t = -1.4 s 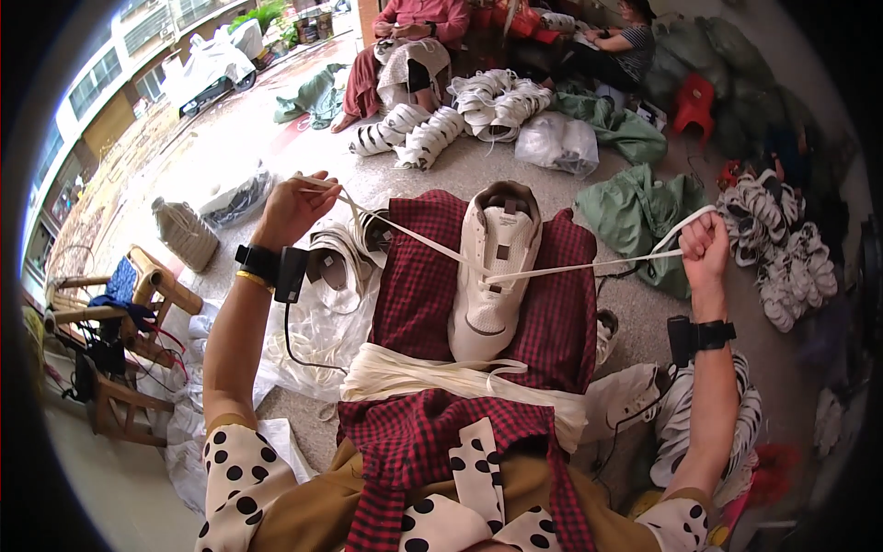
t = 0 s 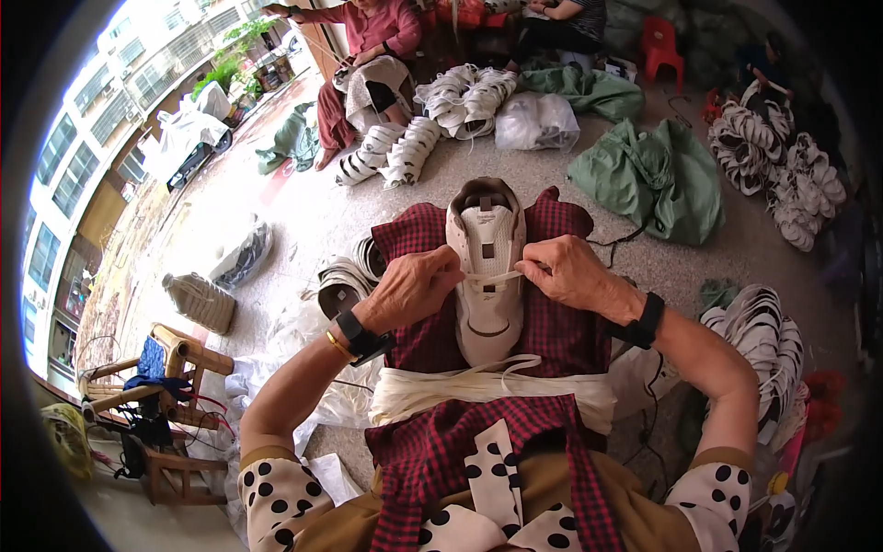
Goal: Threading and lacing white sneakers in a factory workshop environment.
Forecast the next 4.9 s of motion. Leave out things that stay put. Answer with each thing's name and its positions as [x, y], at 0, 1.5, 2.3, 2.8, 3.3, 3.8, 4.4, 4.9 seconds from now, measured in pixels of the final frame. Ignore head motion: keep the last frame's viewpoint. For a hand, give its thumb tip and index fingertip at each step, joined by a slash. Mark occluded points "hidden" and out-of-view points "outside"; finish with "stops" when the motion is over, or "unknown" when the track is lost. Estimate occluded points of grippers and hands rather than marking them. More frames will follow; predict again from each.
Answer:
white sneaker with brown lining: [487, 273] [478, 279] [487, 275] [486, 273] [485, 275] [480, 273] [488, 277] [503, 285]
flat white shoelace: [488, 279] [427, 343] [489, 285] [487, 283] [490, 283] [486, 282] [495, 285] [499, 284]
left hand: [457, 278]/[449, 272] [130, 338]/[124, 323] [453, 275]/[454, 268] [445, 270]/[447, 268] [455, 281]/[454, 277] [452, 277]/[452, 269] [473, 269]/[485, 252] [490, 264]/[493, 253]
right hand: [521, 268]/[536, 268] [821, 229]/[823, 215] [525, 279]/[534, 280] [518, 276]/[529, 273] [519, 273]/[522, 265] [516, 273]/[518, 265] [635, 45]/[617, 24] [542, 282]/[525, 269]

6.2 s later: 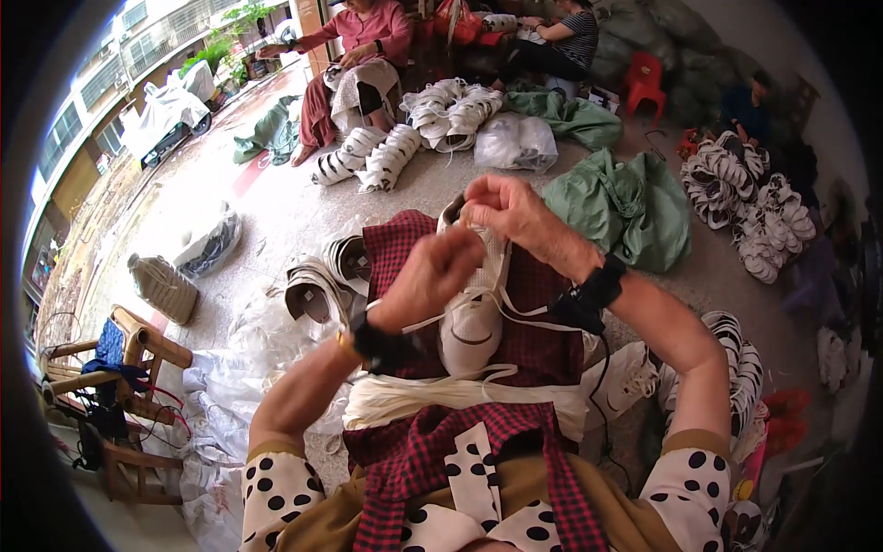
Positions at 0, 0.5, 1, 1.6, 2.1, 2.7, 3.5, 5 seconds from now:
left hand: [479, 255]/[480, 260] [474, 227]/[484, 245] [358, 215]/[372, 199] [441, 309]/[445, 292] [448, 288]/[447, 281] [459, 292]/[452, 288] [442, 266]/[432, 268] [296, 245]/[307, 233]
right hand: [467, 210]/[466, 202] [485, 222]/[482, 214] [581, 222]/[579, 237] [536, 264]/[532, 254] [499, 276]/[510, 282] [553, 244]/[562, 249] [506, 293]/[517, 285] [635, 223]/[631, 216]

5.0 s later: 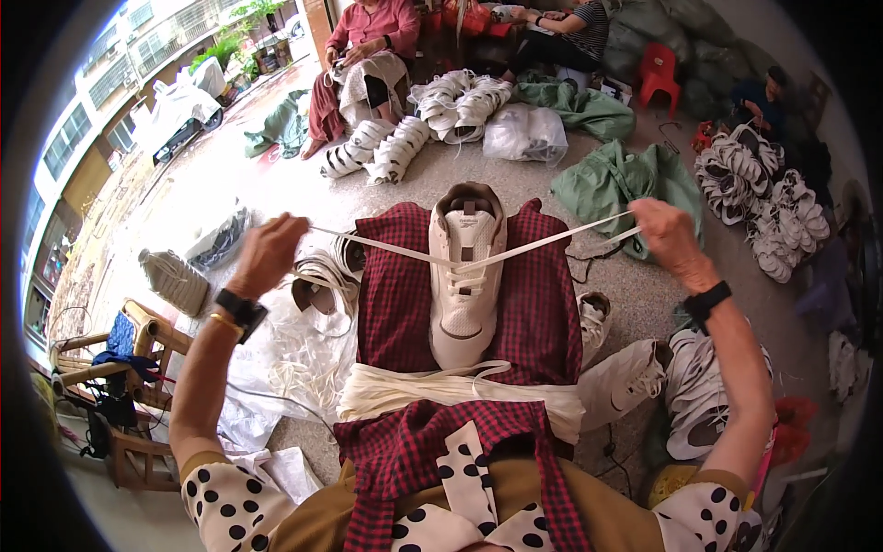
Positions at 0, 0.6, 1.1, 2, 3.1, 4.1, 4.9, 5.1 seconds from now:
flat white shoelace: [465, 268] [456, 276] [463, 272] [464, 270] [463, 271] [483, 272] [475, 277] [474, 276]
left hand: [293, 239]/[302, 228] [133, 250]/[133, 235] [410, 235]/[423, 227] [430, 255]/[434, 250] [437, 262]/[442, 255] [484, 240]/[492, 233] [450, 256]/[449, 252] [451, 259]/[451, 254]
right hand: [639, 216]/[635, 208] [776, 213]/[775, 197] [507, 262]/[513, 262] [501, 266]/[509, 260] [476, 239]/[464, 234] [565, 219]/[580, 202] [469, 222]/[468, 211] [468, 219]/[464, 214]

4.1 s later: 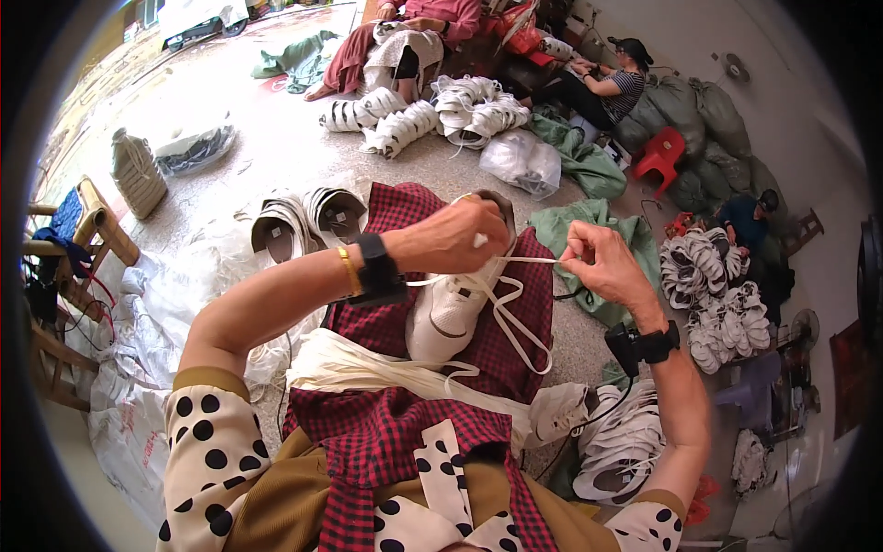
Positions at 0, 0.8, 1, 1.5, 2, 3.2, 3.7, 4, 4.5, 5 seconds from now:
white sneaker with brown lining: [462, 283] [461, 279] [464, 280] [465, 280] [471, 284] [461, 288] [490, 285] [481, 294] [472, 286] [474, 286]
flat white shoelace: [481, 279] [469, 280] [470, 279] [471, 280] [474, 285] [471, 277] [483, 284] [456, 285] [457, 281] [460, 267]
left hand: [496, 250]/[503, 247] [455, 253]/[453, 249] [455, 256]/[455, 251] [463, 258]/[463, 257] [464, 262]/[463, 256] [472, 254]/[498, 215] [475, 266]/[477, 263] [455, 268]/[454, 269] [464, 266]/[450, 268] [385, 176]/[394, 169]
right hand: [571, 259]/[590, 251] [481, 228]/[479, 216] [485, 226]/[477, 219] [488, 223]/[480, 214] [493, 230]/[479, 222] [575, 264]/[583, 260] [497, 285]/[502, 282] [478, 285]/[477, 276] [477, 275]/[478, 268] [508, 275]/[496, 252]

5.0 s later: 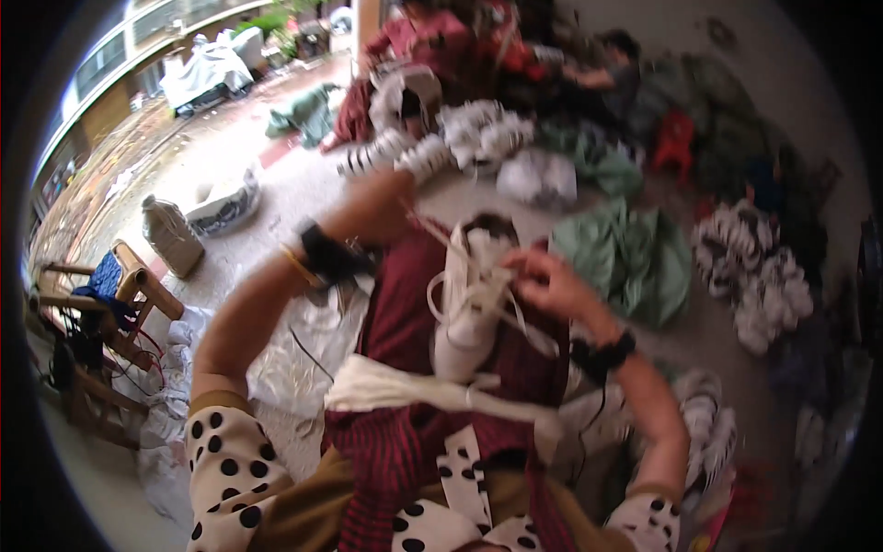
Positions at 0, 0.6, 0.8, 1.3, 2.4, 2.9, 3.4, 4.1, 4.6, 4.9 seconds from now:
left hand: [395, 214]/[402, 206] [434, 190]/[442, 182] [471, 231]/[477, 216] [488, 261]/[485, 248] [490, 261]/[507, 232] [494, 272]/[484, 271] [496, 271]/[495, 262] [462, 276]/[471, 273] [454, 277]/[449, 269] [450, 270]/[454, 257]
right hand: [523, 287]/[508, 268] [456, 206]/[446, 216] [549, 231]/[532, 235] [512, 291]/[511, 286] [522, 291]/[524, 293] [513, 285]/[512, 284] [498, 277]/[498, 273] [493, 281]/[497, 277] [480, 283]/[482, 279] [472, 277]/[482, 277]

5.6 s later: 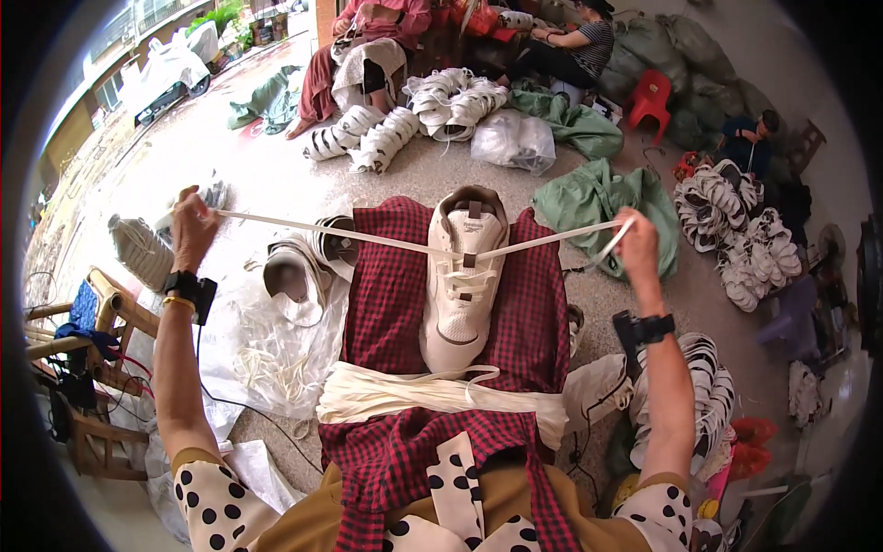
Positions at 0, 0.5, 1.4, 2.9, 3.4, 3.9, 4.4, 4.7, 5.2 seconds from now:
left hand: [207, 210]/[201, 213] [429, 283]/[432, 268] [414, 247]/[428, 235] [414, 233]/[408, 237] [442, 280]/[447, 264] [458, 284]/[440, 267] [458, 281]/[453, 241] [465, 277]/[451, 251] [450, 248]/[448, 246]
right hand: [619, 212]/[611, 225] [528, 272]/[517, 257] [503, 285]/[502, 275] [507, 277]/[501, 249] [493, 264]/[499, 256] [498, 250]/[507, 251] [537, 251]/[542, 253] [495, 239]/[496, 230] [480, 223]/[499, 223]

